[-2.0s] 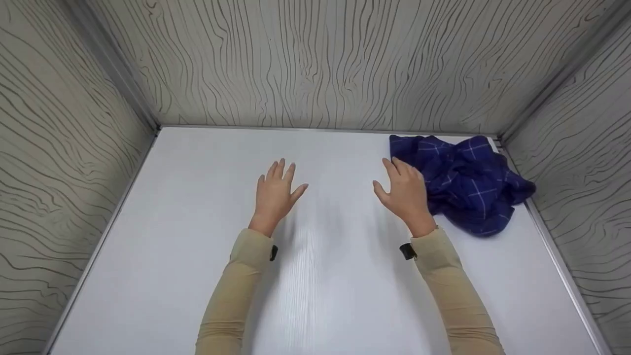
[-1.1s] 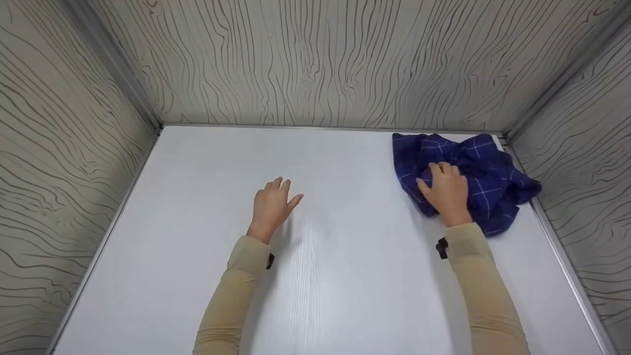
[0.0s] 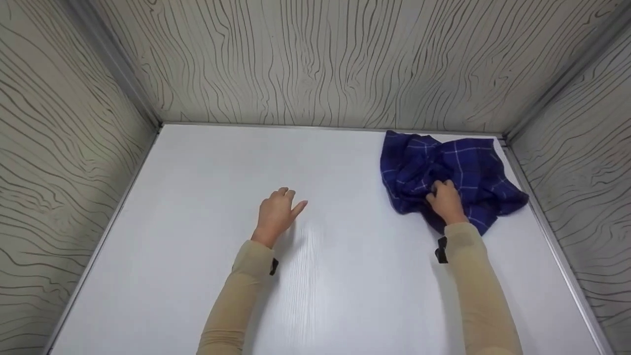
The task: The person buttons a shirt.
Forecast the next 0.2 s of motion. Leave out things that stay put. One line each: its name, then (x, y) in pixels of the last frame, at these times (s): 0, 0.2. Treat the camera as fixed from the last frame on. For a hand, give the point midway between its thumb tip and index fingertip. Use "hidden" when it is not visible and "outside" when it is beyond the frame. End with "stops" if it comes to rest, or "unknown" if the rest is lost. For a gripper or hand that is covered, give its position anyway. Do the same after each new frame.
blue plaid button-up shirt: (450, 177) (431, 178)
right hand: (438, 201) (416, 202)

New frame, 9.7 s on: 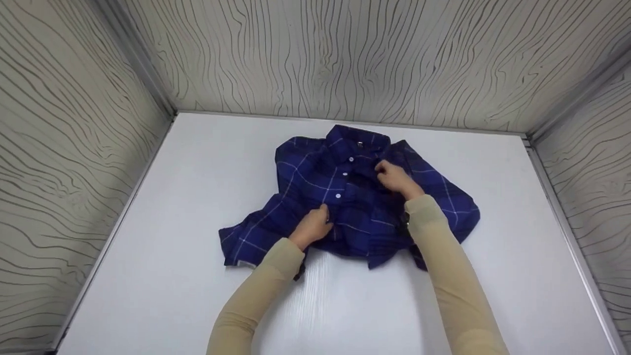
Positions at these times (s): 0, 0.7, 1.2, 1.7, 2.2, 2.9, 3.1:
blue plaid button-up shirt: (355, 197) (359, 194) (355, 194) (353, 203) (353, 202) (366, 206) hidden
left hand: (339, 227) (372, 223) (371, 227) (299, 192) (308, 207) (286, 173) unknown
right hand: (381, 186) (397, 154) (374, 160) (347, 190) (363, 209) (375, 215) unknown

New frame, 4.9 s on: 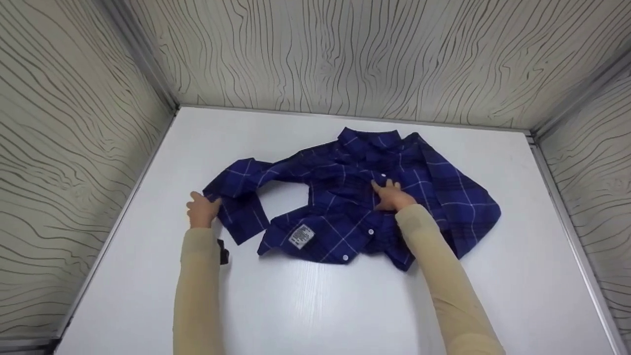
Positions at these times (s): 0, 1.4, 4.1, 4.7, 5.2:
blue plaid button-up shirt: (368, 195) (365, 189) (364, 188) (363, 188) (357, 188)
left hand: (215, 204) (230, 234) (238, 207) (240, 209) (263, 191)
right hand: (381, 203) (380, 197) (379, 195) (379, 195) (369, 197)

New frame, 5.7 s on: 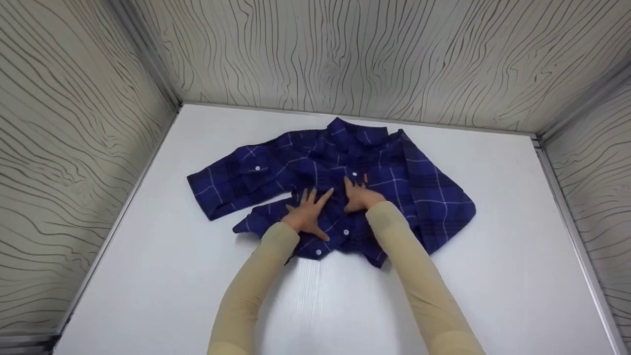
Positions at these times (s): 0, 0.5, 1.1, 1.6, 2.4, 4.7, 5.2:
right hand: (353, 200) (344, 206) (409, 251) (452, 227) (523, 214) unknown

